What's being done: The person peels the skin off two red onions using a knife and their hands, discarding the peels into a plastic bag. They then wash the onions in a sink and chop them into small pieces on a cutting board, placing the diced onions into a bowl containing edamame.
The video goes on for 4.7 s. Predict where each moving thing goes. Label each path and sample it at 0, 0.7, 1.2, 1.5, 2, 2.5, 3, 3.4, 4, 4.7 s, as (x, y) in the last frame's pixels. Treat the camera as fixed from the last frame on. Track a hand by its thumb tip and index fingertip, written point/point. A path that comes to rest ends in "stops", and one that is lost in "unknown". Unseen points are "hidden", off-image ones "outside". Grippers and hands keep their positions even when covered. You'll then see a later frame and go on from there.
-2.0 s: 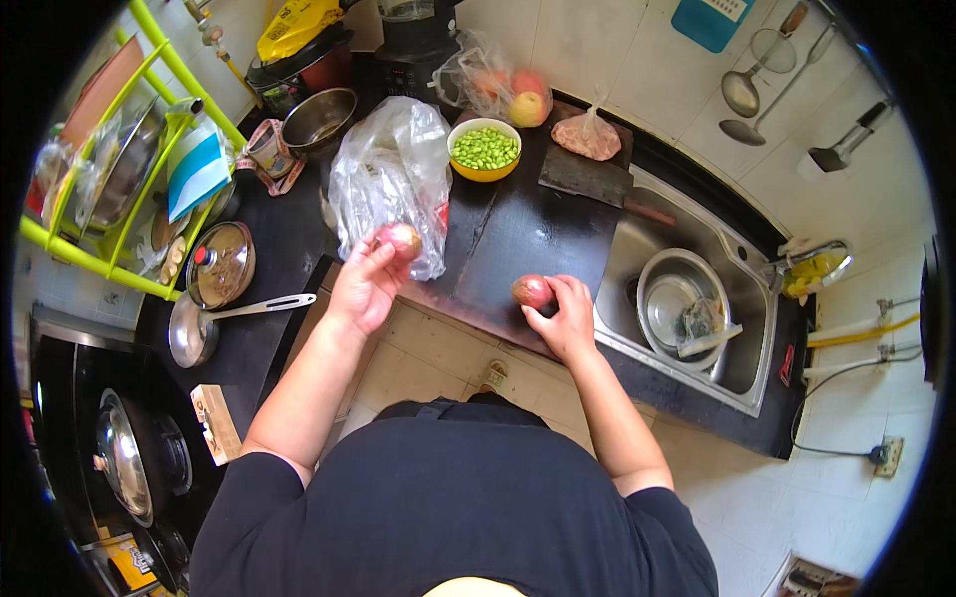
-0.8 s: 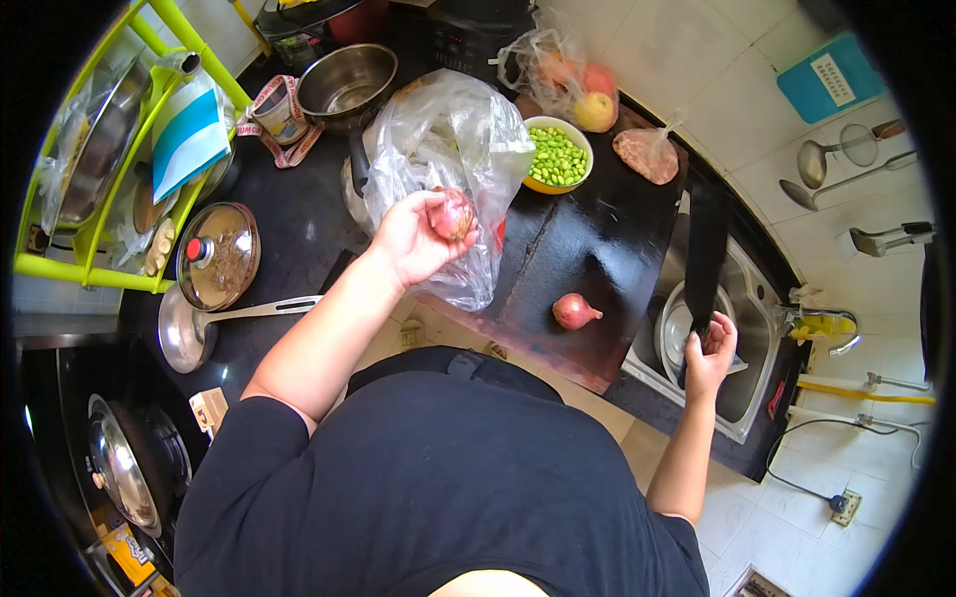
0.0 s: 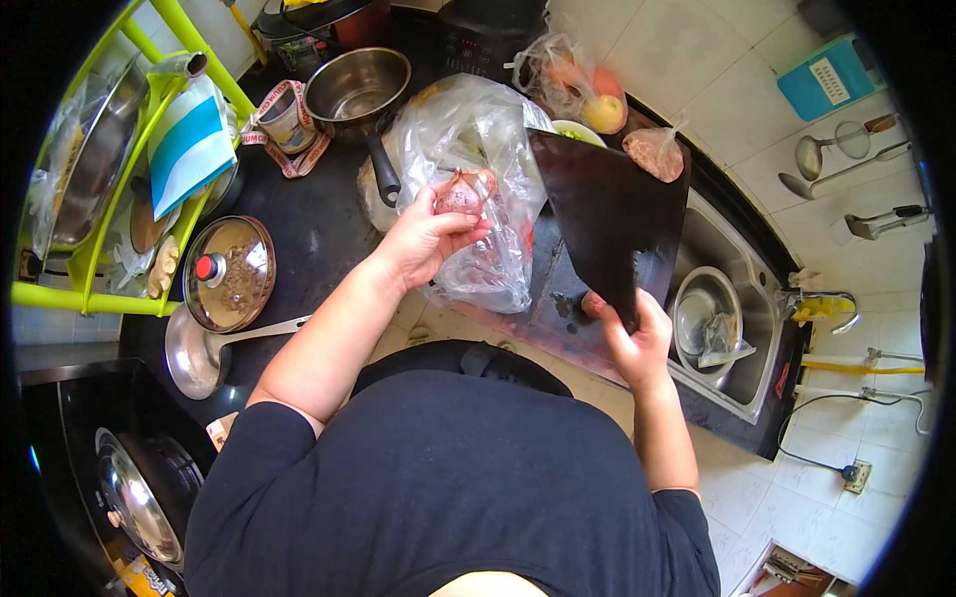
small red onion: (460, 199) (468, 203) (472, 205) (479, 203) (481, 210) (484, 204) (456, 223) (464, 215) (479, 205) (469, 213)
cleaver with wooden handle: (612, 216) (446, 262) (489, 261) (492, 261) (471, 277) (478, 257) (547, 165) (634, 185) (659, 258) (638, 203)
left hand: (473, 220)/(470, 183) (463, 209)/(498, 226) (459, 204)/(504, 204) (472, 209)/(511, 215) (473, 204)/(511, 231) (472, 215)/(498, 215) (478, 264)/(476, 214) (462, 213)/(480, 194) (454, 174)/(501, 184) (438, 193)/(477, 195)
right hand: (602, 309)/(607, 295) (555, 308)/(545, 270) (571, 298)/(574, 269) (575, 310)/(579, 280) (571, 321)/(566, 287) (562, 307)/(569, 273) (588, 248)/(593, 245) (636, 270)/(651, 259) (655, 316)/(671, 305) (622, 301)/(637, 284)

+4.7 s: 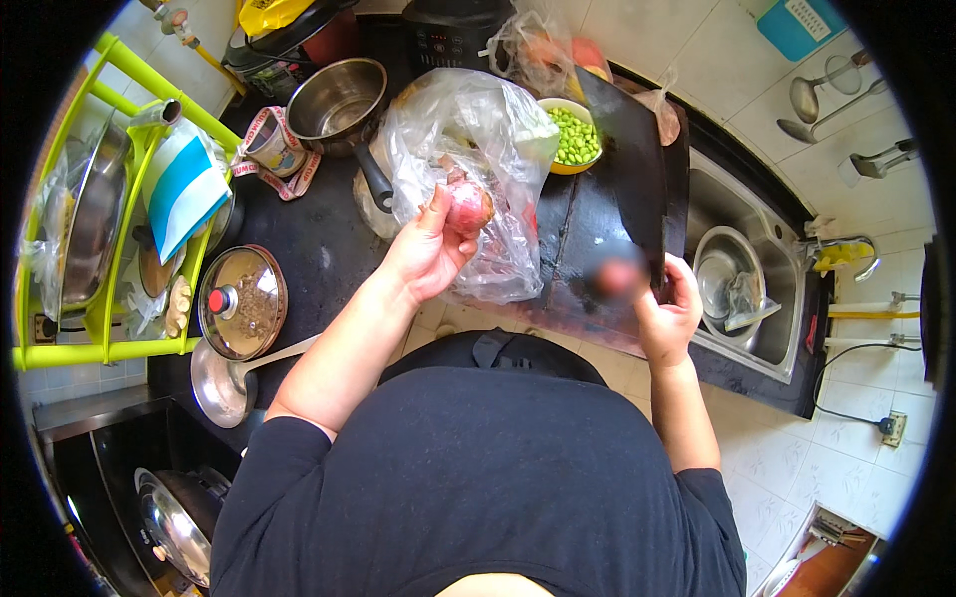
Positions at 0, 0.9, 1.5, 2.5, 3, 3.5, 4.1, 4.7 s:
small red onion: (466, 207) (458, 191) (471, 187) (465, 194) (470, 195) (475, 221) (457, 192) (464, 201)
cleaver with wooden handle: (630, 172) (525, 205) (480, 230) (482, 246) (484, 240) (514, 189) (538, 193) (464, 268)
left hand: (431, 192)/(472, 188) (444, 171)/(468, 182) (464, 182)/(483, 181) (450, 176)/(508, 181) (464, 192)/(482, 191) (481, 235)/(494, 199) (454, 206)/(470, 179) (456, 196)/(514, 213)
right hand: (634, 275)/(647, 255) (580, 273)/(592, 255) (573, 286)/(579, 262) (572, 284)/(569, 250) (577, 275)/(571, 244) (579, 249)/(584, 233) (589, 265)/(597, 248) (571, 295)/(567, 256)

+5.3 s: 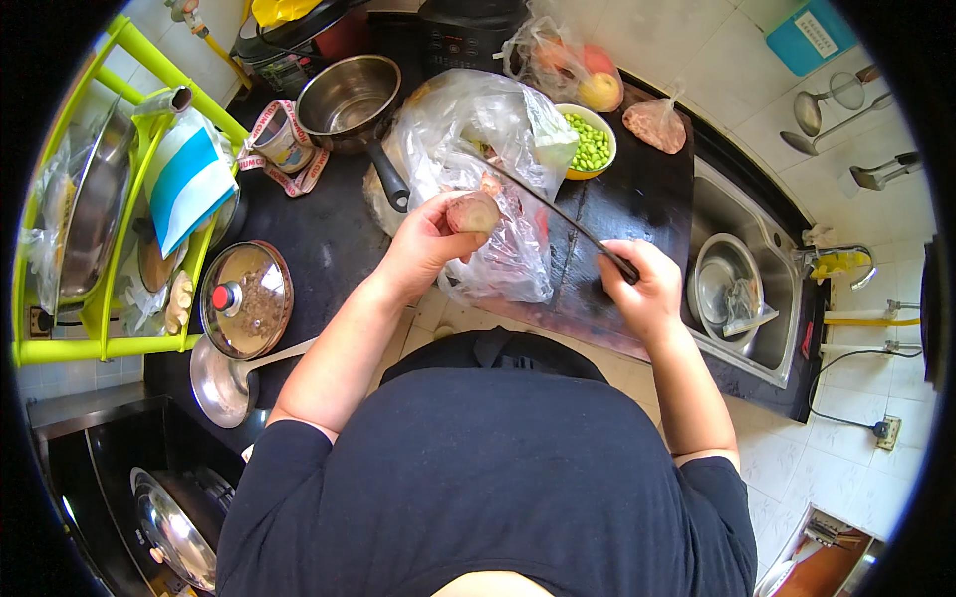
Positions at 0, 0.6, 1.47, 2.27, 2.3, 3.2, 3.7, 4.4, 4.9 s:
small red onion: (472, 215) (491, 215) (483, 220) (472, 194) (470, 195) (468, 198) (451, 200) (597, 252) hidden
cleaver with wooden handle: (541, 200) (656, 230) stops
left hand: (483, 240)/(484, 203) (498, 239)/(490, 188) (489, 241)/(481, 205) (479, 206)/(470, 172) (483, 207)/(475, 174) (451, 194)/(480, 186) (444, 202)/(469, 185) (558, 251)/(561, 241) (676, 272)/(674, 273)
right hand: (602, 263)/(606, 251) (661, 279)/(677, 271) (511, 226)/(503, 204) (485, 186)/(476, 176) (485, 189)/(477, 176) (489, 187)/(486, 184) (512, 170)/(502, 169) (580, 278)/(601, 231) (698, 309)/(705, 305)

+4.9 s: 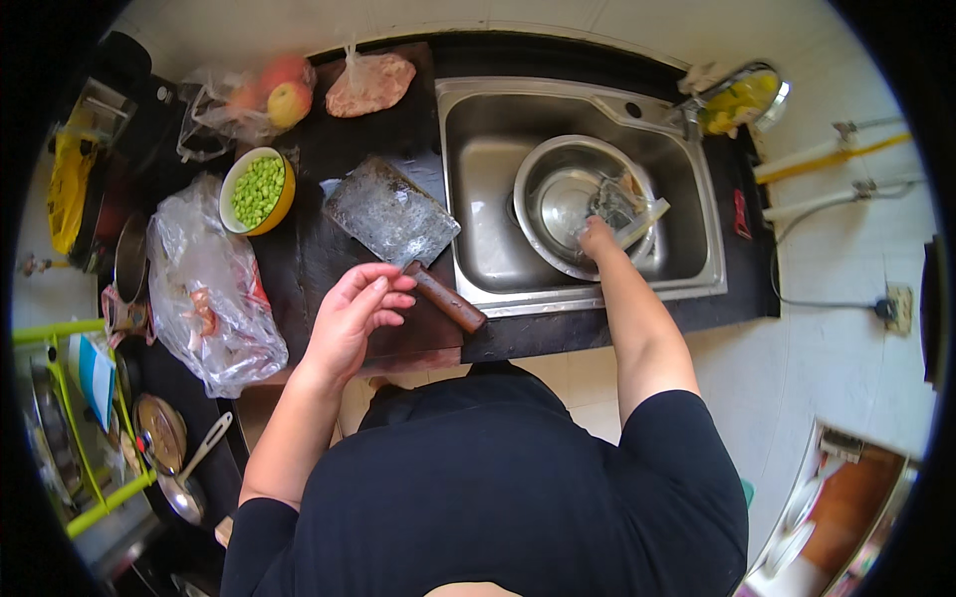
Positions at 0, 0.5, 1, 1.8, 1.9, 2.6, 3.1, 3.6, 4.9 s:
red onion with pointed tip: hidden (357, 304) (298, 315) (208, 324) (199, 336) (180, 342) (203, 336) (205, 309) (191, 320)
cleaver with wooden handle: (397, 224) (397, 224) (396, 214) (215, 376) (217, 384) (242, 328) (221, 267) (215, 348) (229, 336)
left hand: (379, 277)/(395, 270) (374, 311)/(345, 278) (304, 326)/(292, 292) (200, 346)/(206, 308) (196, 362)/(202, 319) (209, 397)/(206, 335) (222, 349)/(201, 311) (189, 310)/(216, 296) (189, 328)/(204, 305)
right hand: (575, 239)/(586, 229) (554, 210)/(564, 199) (448, 281)/(435, 226) (286, 356)/(248, 338) (283, 360)/(246, 342) (301, 312)/(282, 286) (288, 304)/(292, 285) (286, 347)/(264, 326) (293, 324)/(267, 302)

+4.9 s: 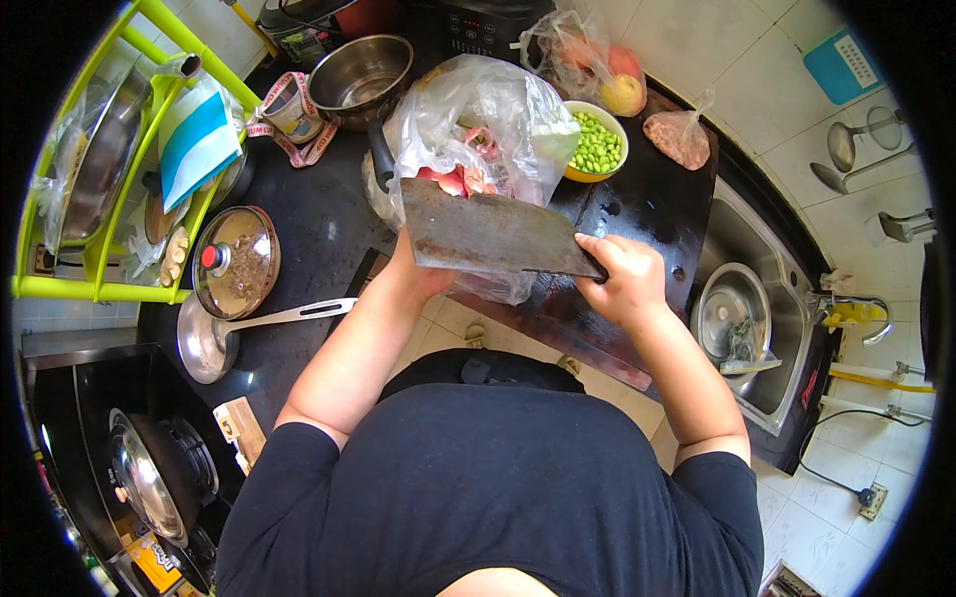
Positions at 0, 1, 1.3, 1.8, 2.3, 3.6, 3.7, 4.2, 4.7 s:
red onion with pointed tip: (453, 184) (470, 217) (464, 209) (487, 205) (483, 198) (605, 279) (609, 280) (606, 283) (613, 293)
cleaver with wooden handle: (493, 234) (529, 190) (563, 159) (660, 233) (651, 246) (700, 261) (688, 266) (651, 297) (641, 292)
left hand: (446, 189)/(480, 183) (489, 240)/(492, 195) (491, 239)/(485, 181) (496, 216)/(482, 171) (470, 184)/(481, 176) (609, 299)/(603, 261) (609, 297)/(606, 261) (606, 301)/(599, 273) (608, 308)/(612, 286)
right hand: (578, 277)/(580, 242) (599, 244)/(606, 224) (603, 247)/(611, 237) (662, 305)/(676, 292) (663, 322)/(679, 308) (707, 323)/(698, 328) (702, 336)/(692, 345) (674, 368)/(671, 369) (665, 355)/(667, 364)

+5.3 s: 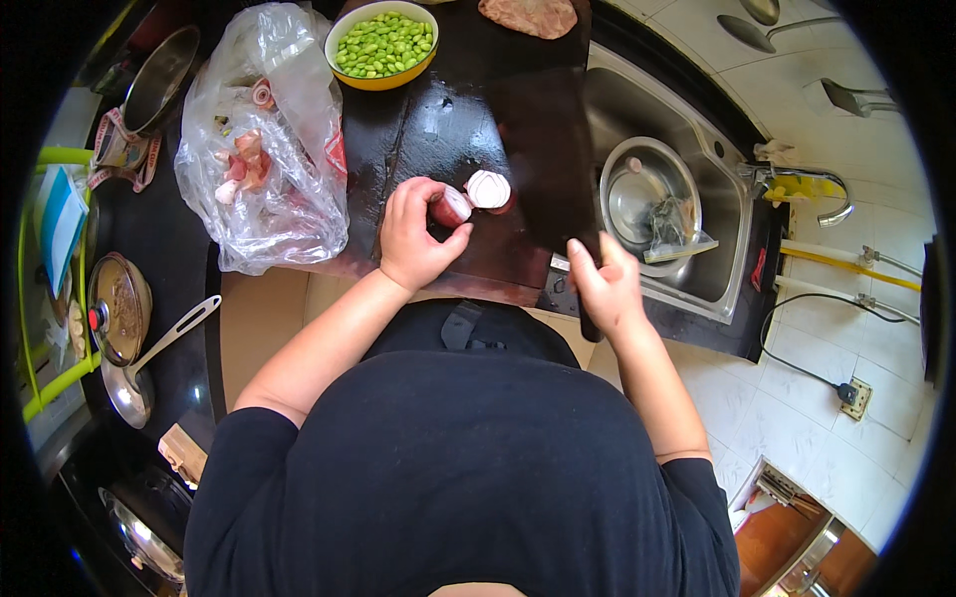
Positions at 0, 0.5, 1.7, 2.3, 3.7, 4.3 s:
red onion with pointed tip: (451, 206) (437, 217) (422, 183) (345, 206) (245, 189) (226, 168)
cleaver with wooden handle: (550, 167) (534, 132) (525, 131) stops
left hand: (459, 223)/(443, 189) (444, 233)/(438, 196) (402, 186)/(404, 163) (328, 215)/(322, 184) (238, 205)/(256, 154) (215, 175)/(233, 135)
right hand: (566, 251)/(570, 239) (557, 204)/(560, 178) (457, 192)/(446, 160) (385, 207)/(378, 188) (286, 183)/(289, 181) (240, 167)/(248, 151)

